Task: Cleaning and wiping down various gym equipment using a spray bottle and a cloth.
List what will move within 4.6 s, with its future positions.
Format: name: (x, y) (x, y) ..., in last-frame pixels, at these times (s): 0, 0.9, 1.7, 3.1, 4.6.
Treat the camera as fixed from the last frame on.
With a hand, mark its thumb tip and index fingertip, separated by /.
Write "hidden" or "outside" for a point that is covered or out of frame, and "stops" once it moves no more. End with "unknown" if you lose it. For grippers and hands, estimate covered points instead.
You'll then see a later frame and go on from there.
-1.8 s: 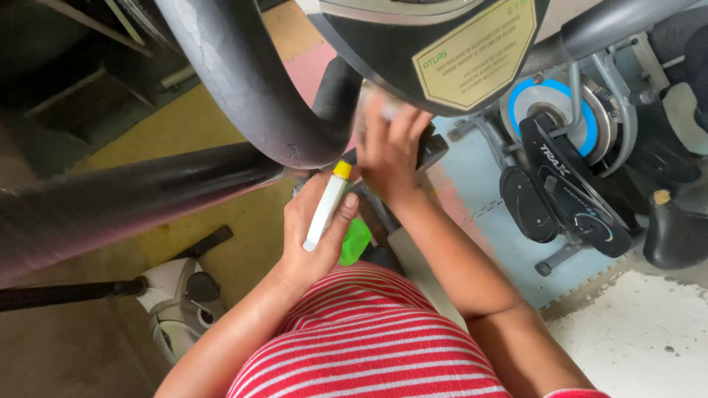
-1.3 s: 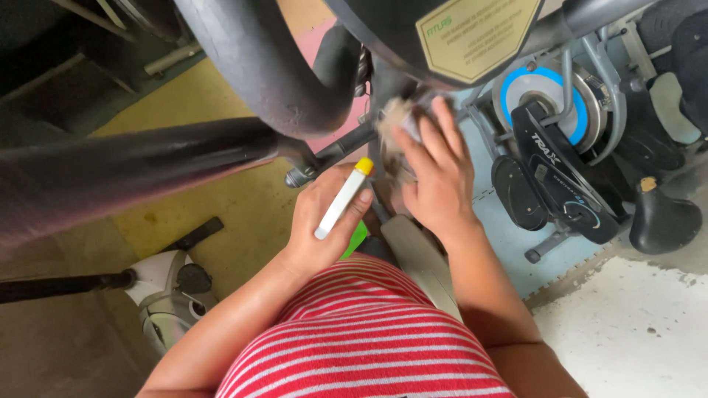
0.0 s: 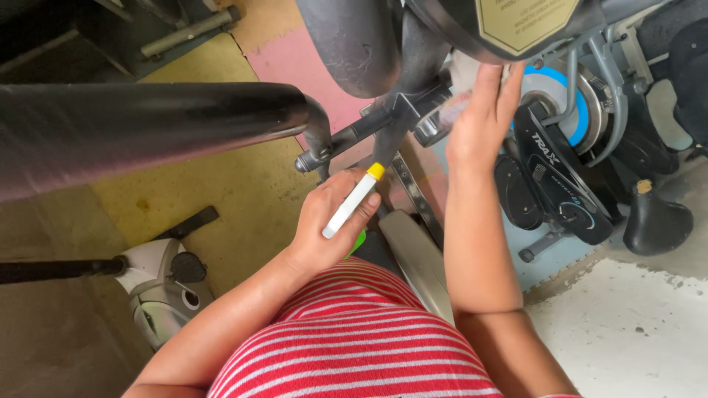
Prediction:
green spray bottle with white and yellow nozzle: (353, 206) (325, 191) (341, 195) (366, 171) (350, 188)
grayish cleaning cloth: (462, 83) hidden (393, 149) hidden (397, 149)
left hand: (376, 200)/(374, 186) (348, 180)/(347, 161) (362, 188)/(359, 168) (386, 169)/(386, 157) (370, 181)/(368, 160)
right hand: (490, 58)/(494, 39) (357, 139)/(355, 114) (386, 165)/(395, 144) (397, 126)/(418, 104) (389, 164)/(401, 141)

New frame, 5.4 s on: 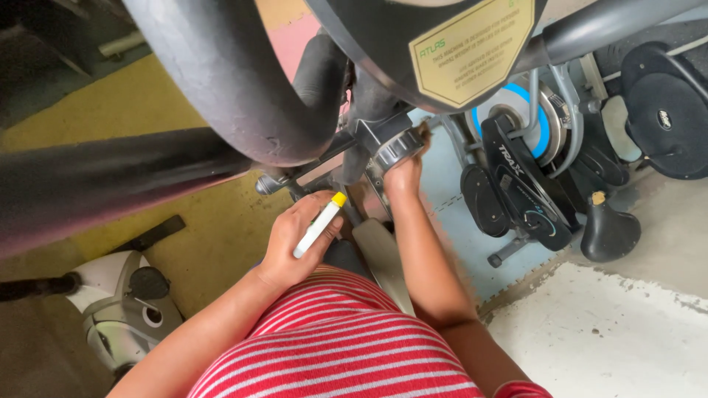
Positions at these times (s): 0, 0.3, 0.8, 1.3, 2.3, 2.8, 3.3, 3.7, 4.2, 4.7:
green spray bottle with white and yellow nozzle: (319, 227) (322, 222) (325, 214) (323, 202) (411, 196) (456, 154) (467, 130) (456, 122) (433, 122) (447, 132)
grayish cleaning cloth: (421, 137) (395, 151) (359, 172) (356, 157) (450, 94) (540, 34) (513, 68) (498, 87) (583, 89) (489, 59)
left hand: (339, 221)/(338, 201) (342, 217)/(342, 198) (343, 212)/(344, 193) (337, 204)/(335, 183) (449, 204)/(452, 178) (495, 153)/(492, 138) (499, 109)/(496, 90) (486, 101)/(481, 76) (455, 91)/(455, 83) (448, 90)/(446, 60)
right hand: (400, 135)/(425, 126) (398, 150)/(390, 139) (362, 170)/(363, 158) (390, 125)/(372, 117) (683, 55)/(696, 58) (530, 34)/(553, 16) (623, 35)/(602, 31) (474, 80)/(524, 63) (562, 107)/(631, 76) (471, 83)/(474, 57)

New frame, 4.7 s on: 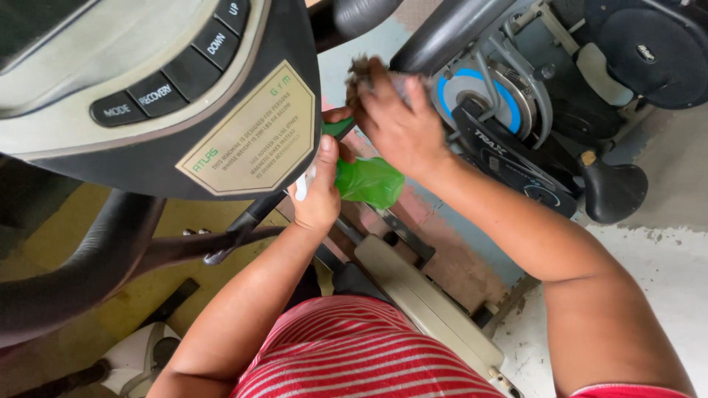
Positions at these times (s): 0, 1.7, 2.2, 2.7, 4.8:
green spray bottle with white and yellow nozzle: (345, 171) (349, 149) (353, 151) (354, 150) (360, 151)
grayish cleaning cloth: (378, 84) outside outside outside (499, 37)
left hand: (326, 137)/(325, 104) (357, 118)/(358, 100) (369, 123)/(370, 110) (373, 125)/(375, 114) (380, 129)/(377, 110)
right hand: (369, 110)/(364, 86) outside unknown

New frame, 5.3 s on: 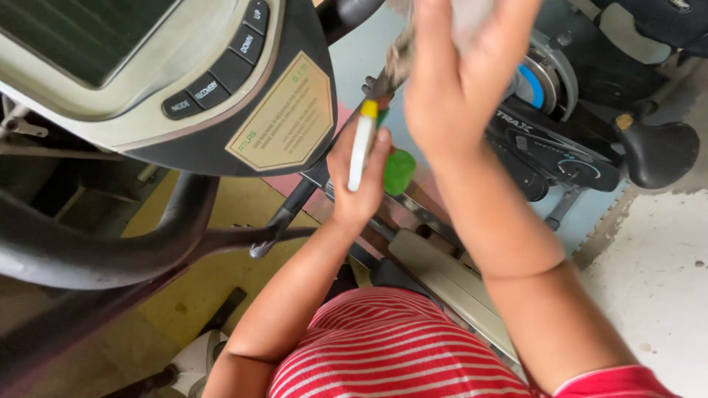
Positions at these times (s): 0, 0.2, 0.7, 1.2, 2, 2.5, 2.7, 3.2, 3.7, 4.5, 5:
green spray bottle with white and yellow nozzle: (370, 153) (369, 201) (320, 263) (317, 282) (312, 325) (263, 331) (239, 329) (216, 317) (212, 302) (214, 298) (215, 296)
grayish cleaning cloth: (448, 28) (420, 45) (371, 75) (357, 148) (344, 203) (278, 229) (287, 233) (294, 221) (295, 220) (323, 215) (304, 228)
left hand: (385, 133)/(378, 104) (381, 185)/(388, 153) (329, 246)/(329, 226) (324, 263)/(322, 243) (312, 305)/(308, 286) (260, 311)/(254, 292) (240, 309)/(235, 291) (223, 300)/(224, 281) (224, 288)/(225, 270) stops

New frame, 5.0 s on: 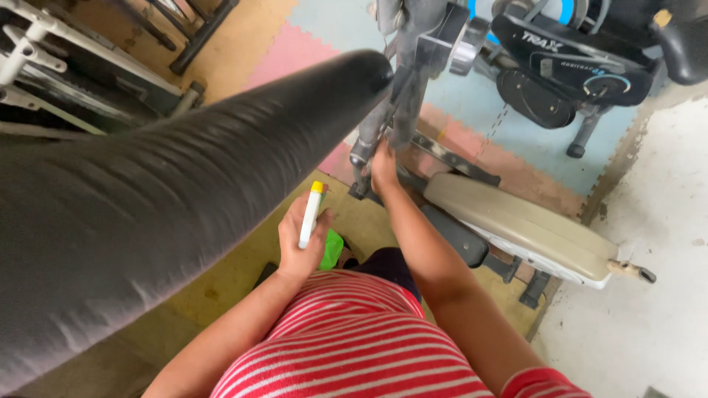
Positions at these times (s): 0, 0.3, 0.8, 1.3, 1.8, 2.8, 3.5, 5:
green spray bottle with white and yellow nozzle: (315, 223) (318, 224) (322, 227) (318, 231) (324, 238) (335, 250) stops
grayish cleaning cloth: (376, 155) (370, 161) (372, 160) (374, 163) (377, 166) (384, 156) (386, 149) (385, 168)
left hand: (327, 215)/(323, 191) (331, 216)/(325, 192) (336, 219)/(331, 196) (330, 222)/(326, 199) (336, 229)/(334, 207) (347, 241)/(343, 219) (347, 242)/(343, 221) (346, 238)/(340, 215)
right hand: (384, 133)/(367, 140) (394, 131)/(377, 126) (382, 134)/(359, 126) (369, 153)/(363, 147) (394, 141)/(359, 134) (371, 161)/(370, 142) (378, 157)/(372, 137) (384, 138)/(380, 127)

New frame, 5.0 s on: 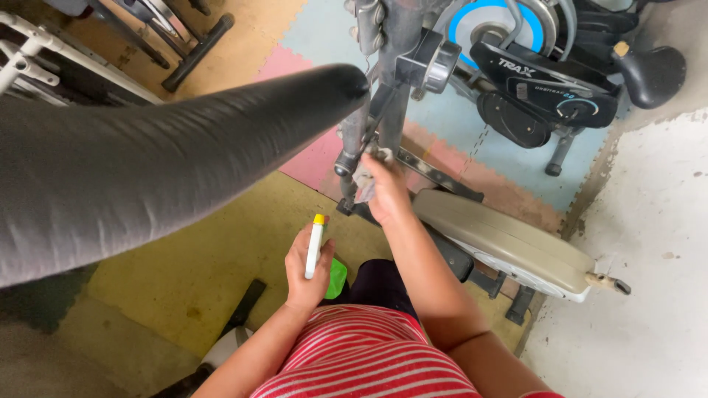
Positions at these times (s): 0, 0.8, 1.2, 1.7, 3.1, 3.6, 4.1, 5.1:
green spray bottle with white and yellow nozzle: (320, 254) (373, 233) (393, 228) (412, 198) (437, 138) (414, 137) (409, 146) (404, 183)
grayish cleaning cloth: (368, 177) (397, 124) (400, 104) (401, 103) (438, 38) hidden hidden (403, 120)
left hand: (330, 243)/(324, 221) (380, 218)/(365, 198) (398, 214)/(383, 196) (416, 185)/(401, 166) (438, 103)/(425, 88) (416, 128)/(401, 109) (413, 138)/(397, 119) (398, 155)/(394, 143)
right hand: (367, 148)/(363, 138) (391, 116)/(393, 109) (392, 99)/(408, 85) (394, 104)/(399, 86) (419, 62)/(433, 28) (411, 111)/(409, 93) (401, 106)/(396, 109) (411, 99)/(408, 98)

